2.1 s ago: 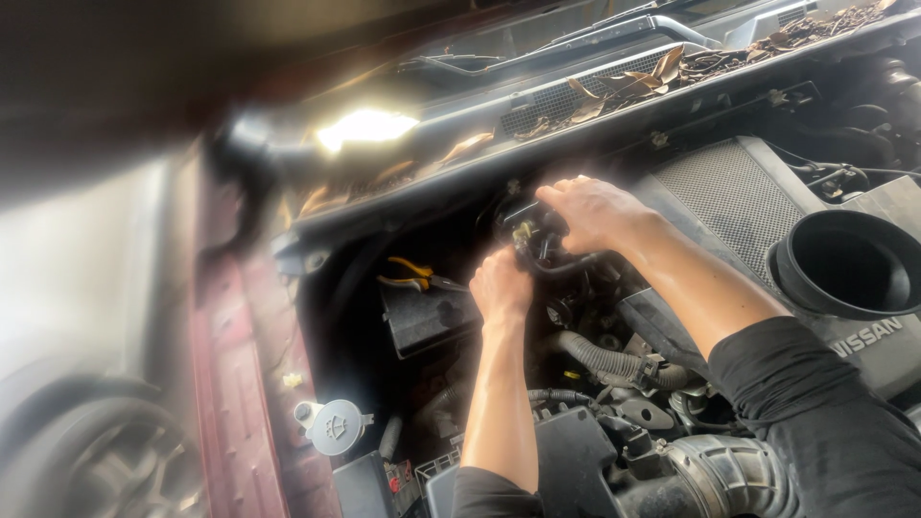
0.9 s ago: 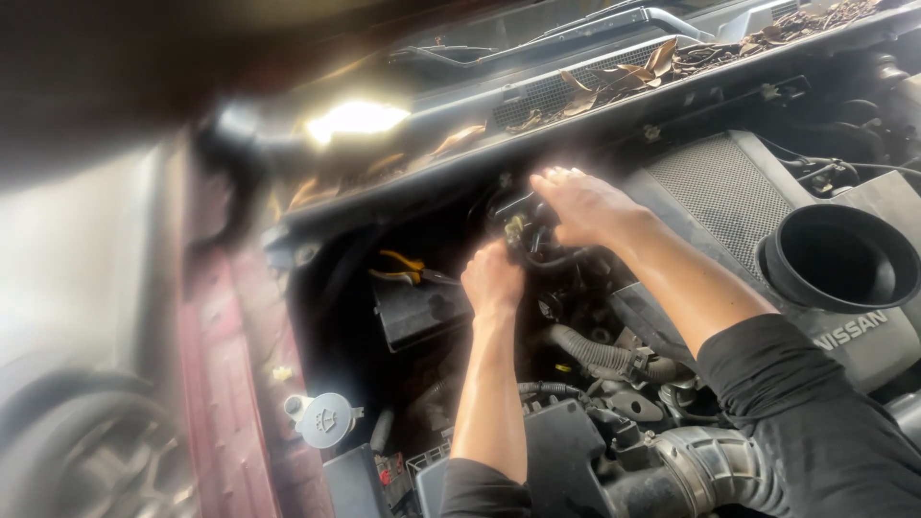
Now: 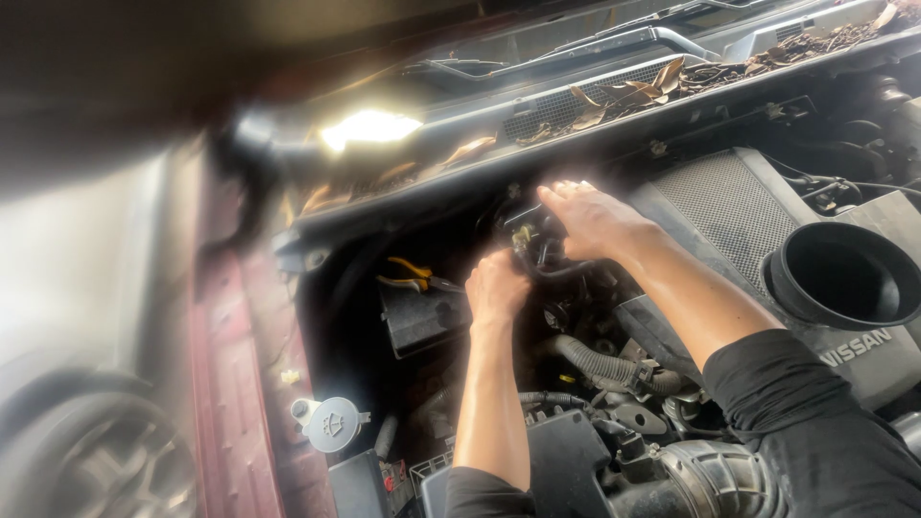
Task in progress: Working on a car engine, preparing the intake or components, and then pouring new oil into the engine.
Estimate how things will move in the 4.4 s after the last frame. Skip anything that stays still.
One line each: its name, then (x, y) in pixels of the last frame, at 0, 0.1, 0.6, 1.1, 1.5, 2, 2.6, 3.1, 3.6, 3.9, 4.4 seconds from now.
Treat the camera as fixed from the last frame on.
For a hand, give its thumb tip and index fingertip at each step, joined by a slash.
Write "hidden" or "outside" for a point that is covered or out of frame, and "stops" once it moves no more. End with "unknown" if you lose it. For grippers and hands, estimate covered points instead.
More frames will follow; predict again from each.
right hand: (567, 240)/(545, 191) (567, 240)/(545, 193) (563, 225)/(558, 209) (558, 239)/(557, 208) (565, 235)/(554, 208) (560, 235)/(554, 209) (554, 241)/(549, 213) (555, 242)/(549, 210) (555, 247)/(540, 205) (554, 251)/(537, 202) (553, 253)/(537, 198)

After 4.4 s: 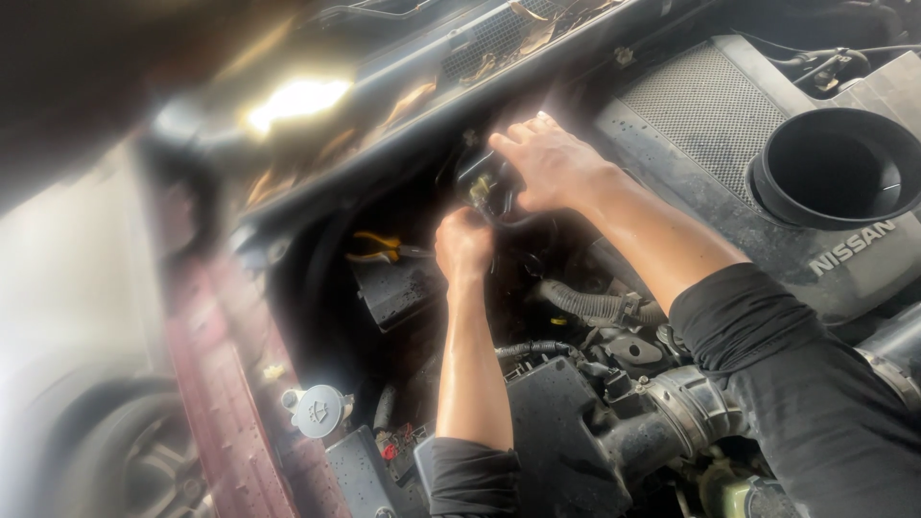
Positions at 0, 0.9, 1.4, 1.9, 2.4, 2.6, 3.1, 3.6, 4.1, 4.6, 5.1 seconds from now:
left hand: (487, 215)/(486, 214) (479, 204)/(472, 197) (483, 211)/(481, 195) (501, 214)/(497, 204) (502, 213)/(500, 204) (503, 215)/(502, 209) (501, 219)/(506, 207) (500, 215)/(504, 199) (505, 216)/(507, 202) (494, 218)/(498, 201) (498, 221)/(498, 199)
right hand: (527, 199)/(498, 142) (513, 271)/(513, 257) (517, 282)/(528, 274) (535, 254)/(545, 255) (533, 254)/(535, 242) (531, 252)/(532, 238) (508, 241)/(521, 252) (511, 231)/(510, 238) (523, 234)/(525, 242) (505, 228)/(502, 220) (517, 238)/(518, 246)

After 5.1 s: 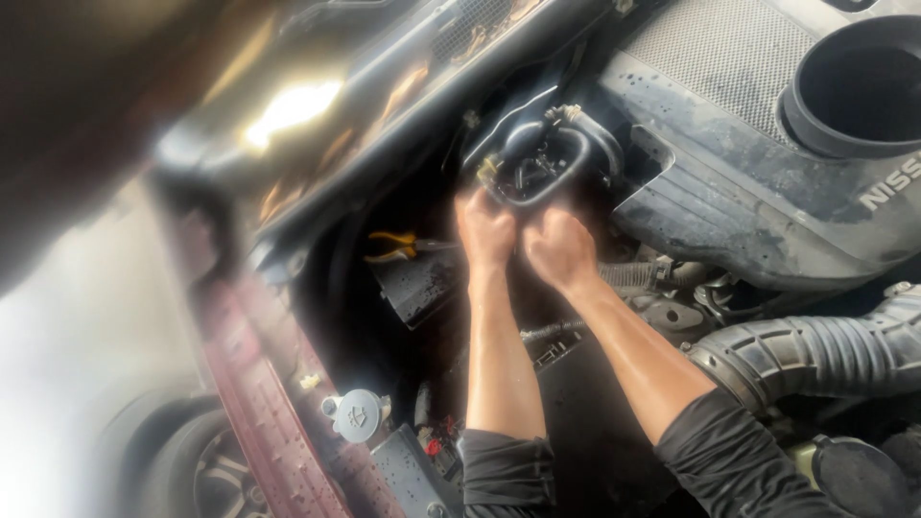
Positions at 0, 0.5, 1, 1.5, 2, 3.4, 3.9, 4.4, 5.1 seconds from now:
teal-handled needle-nose pliers: hidden hidden hidden hidden hidden outside outside outside (615, 237)
left hand: (510, 202)/(507, 178) (499, 212)/(499, 177) (497, 214)/(502, 189) (501, 209)/(503, 188) (501, 205)/(498, 175) (569, 182)/(582, 182) (552, 180)/(572, 176) (548, 185)/(568, 182) (537, 190)/(554, 187)
right hand: (532, 217)/(535, 225) (520, 234)/(529, 245) (521, 236)/(528, 249) (520, 237)/(524, 244) (517, 212)/(507, 196) outside outside outside (618, 256)/(627, 261)

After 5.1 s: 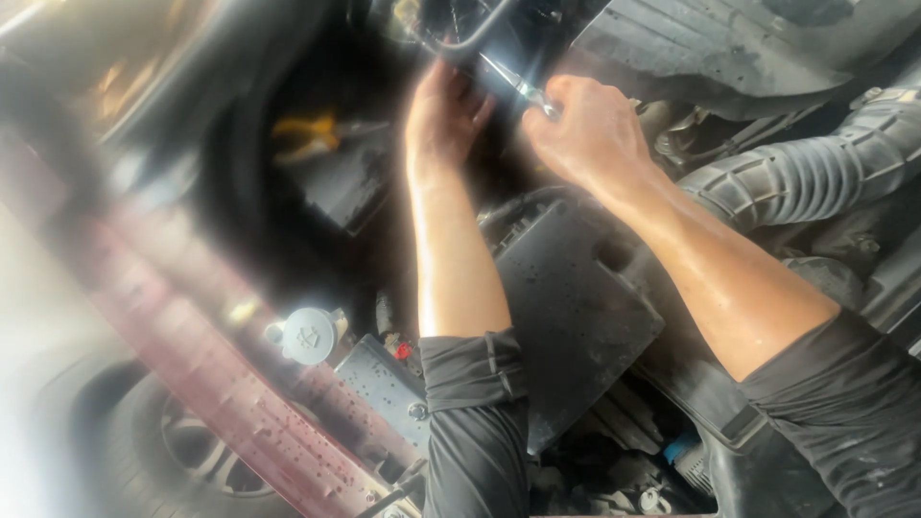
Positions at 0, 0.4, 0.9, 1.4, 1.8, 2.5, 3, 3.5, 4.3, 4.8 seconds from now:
teal-handled needle-nose pliers: (530, 92) (507, 85) (488, 75) (496, 62) (498, 60) hidden hidden hidden outside outside
left hand: (438, 53)/(459, 49) (447, 50)/(461, 49) (454, 44)/(468, 40) (464, 13)/(473, 10) (469, 28)/(470, 32) (468, 19)/(458, 18) (471, 23)/(461, 11) (466, 36)/(459, 14) outside outside
right hand: (535, 114)/(547, 120) (508, 117)/(530, 101) (482, 104)/(512, 84) (479, 85)/(527, 77) (483, 75)/(524, 75) (479, 81)/(530, 25) (473, 81)/(512, 67) (502, 119)/(530, 63) outside outside

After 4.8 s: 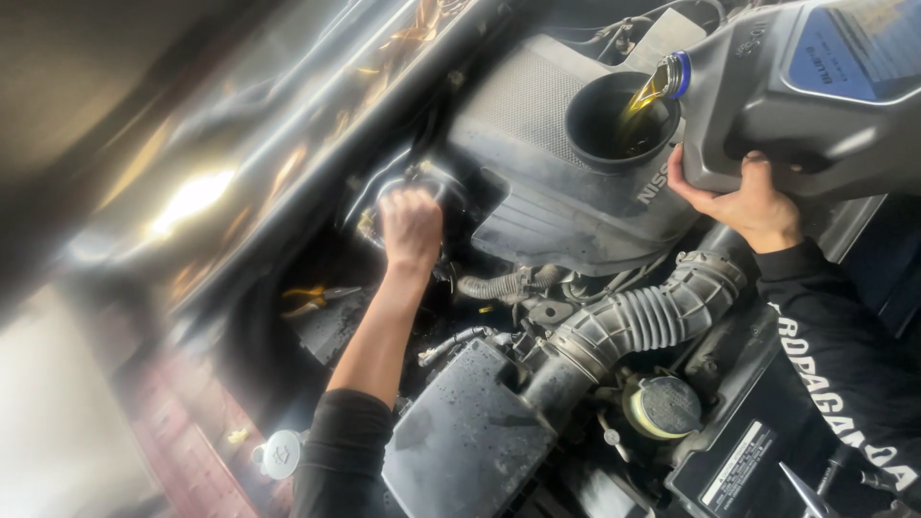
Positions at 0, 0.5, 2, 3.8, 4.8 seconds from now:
teal-handled needle-nose pliers: (810, 495) (818, 481) hidden hidden (881, 489)
left hand: (426, 205)/(421, 208) (430, 201)/(424, 210) (429, 211)/(425, 210) (448, 198)/(454, 210) (495, 292)/(476, 268)
right hand: (754, 155)/(712, 139) (749, 153)/(711, 136) (747, 159)/(691, 142) (857, 98)/(825, 71) (878, 517)/(901, 481)

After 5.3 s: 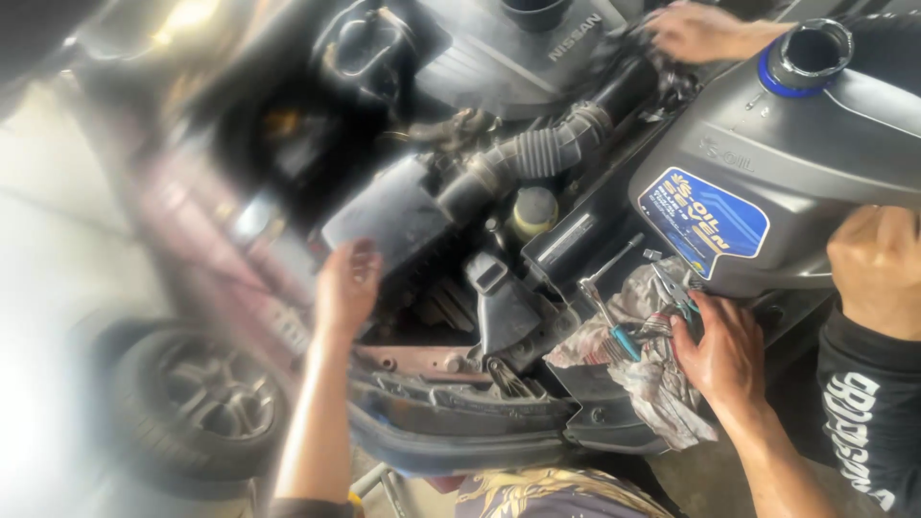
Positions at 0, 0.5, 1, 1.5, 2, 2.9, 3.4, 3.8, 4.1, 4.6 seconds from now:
teal-handled needle-nose pliers: (679, 299) (704, 307) stops
white rag with red stripes: (645, 353) (662, 340) (753, 315) (867, 407) (711, 416) (643, 365) (509, 476) (491, 328) (462, 349) (495, 332)
teal-handled ratchet wrench: (607, 317) (607, 317) (640, 309) (646, 314) hidden hidden (635, 328) stops
left hand: (376, 255)/(367, 240) (501, 323)/(494, 305) (669, 379)/(663, 347) (733, 365)/(734, 326) outside (632, 471)/(642, 442) (282, 507)/(373, 408) (412, 371)/(451, 334) (447, 418)/(462, 364) (450, 316)/(465, 316)
right hand: (674, 319)/(693, 291) (708, 371)/(706, 355) (853, 309)/(822, 292) outside (826, 420)/(774, 376) (609, 472)/(647, 426) (500, 399)/(495, 354) (396, 398)/(393, 365) (372, 433)/(352, 395) (486, 351)/(462, 330)

